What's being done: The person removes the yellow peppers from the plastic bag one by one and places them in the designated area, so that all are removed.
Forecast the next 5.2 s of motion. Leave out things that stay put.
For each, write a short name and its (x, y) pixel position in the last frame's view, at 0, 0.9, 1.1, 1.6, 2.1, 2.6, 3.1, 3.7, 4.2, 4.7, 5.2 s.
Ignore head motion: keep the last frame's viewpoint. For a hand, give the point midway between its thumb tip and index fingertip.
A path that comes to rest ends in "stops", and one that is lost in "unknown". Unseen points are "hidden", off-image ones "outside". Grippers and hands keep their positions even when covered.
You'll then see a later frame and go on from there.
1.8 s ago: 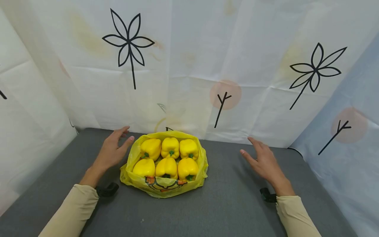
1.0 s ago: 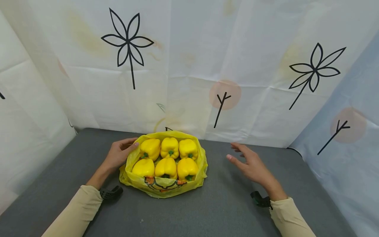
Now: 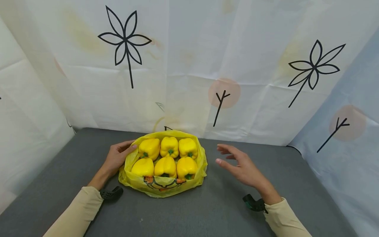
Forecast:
yellow bell pepper: (187, 168) (187, 168) (187, 168) (187, 168) (187, 168) (187, 168) (187, 169) (189, 164) (198, 153) (213, 144) (222, 145)
right hand: (216, 154) (193, 153) (191, 156) (188, 161) (187, 164) (185, 166) (184, 169) (188, 162) (197, 151) (212, 142) (222, 141)

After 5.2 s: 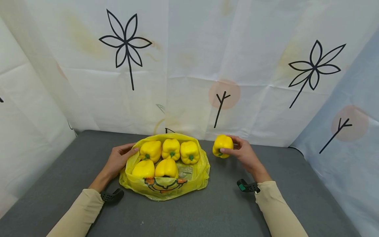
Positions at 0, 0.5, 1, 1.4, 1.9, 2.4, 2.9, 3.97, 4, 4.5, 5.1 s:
right hand: (223, 143) (224, 146) (224, 146) (223, 146) (223, 145) (224, 145) (225, 144) (220, 138) (219, 138) (208, 143) (196, 149)

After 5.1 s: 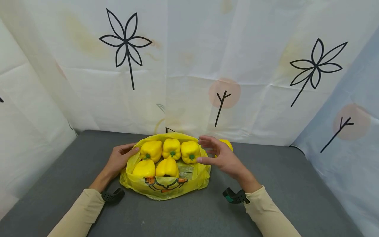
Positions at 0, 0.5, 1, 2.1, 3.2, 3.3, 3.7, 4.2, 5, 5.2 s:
yellow bell pepper: (167, 169) (167, 169) (167, 169) (167, 169) (167, 169) (167, 169) (168, 170) (169, 166) (183, 151) (190, 148)
right hand: (197, 148) (182, 153) (174, 161) (170, 169) (170, 170) (170, 170) (170, 170) (171, 164) (186, 150) (192, 144)

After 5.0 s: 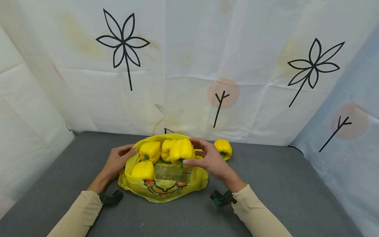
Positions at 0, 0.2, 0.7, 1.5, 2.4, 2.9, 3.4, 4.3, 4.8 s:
yellow bell pepper: (182, 152) (188, 148) (207, 138) (235, 133) (245, 140) (243, 147) (241, 151) stops
right hand: (185, 150) (191, 145) (210, 136) (238, 131) (248, 138) (246, 144) (245, 147) stops

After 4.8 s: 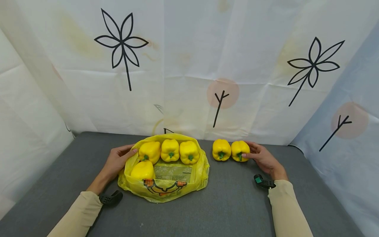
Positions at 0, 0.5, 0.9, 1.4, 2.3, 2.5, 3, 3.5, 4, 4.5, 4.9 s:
right hand: (242, 148) (242, 147) (242, 146) (244, 141) (242, 131) (239, 131) (224, 135) (211, 141) (202, 144) (182, 148) (166, 148)

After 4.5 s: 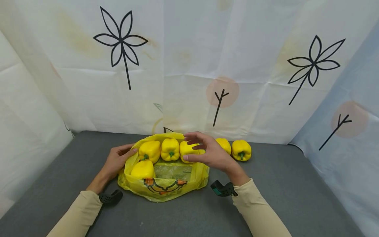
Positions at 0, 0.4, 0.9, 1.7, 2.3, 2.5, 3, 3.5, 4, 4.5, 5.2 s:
yellow bell pepper: (143, 170) (143, 170) (143, 170) (143, 170) (142, 171) (142, 171) (146, 168) (152, 157) (158, 153) (174, 146) (209, 143)
right hand: (182, 147) (166, 147) (155, 153) (147, 164) (144, 172) (144, 172) (147, 166) (154, 154) (160, 149) (176, 142) (212, 140)

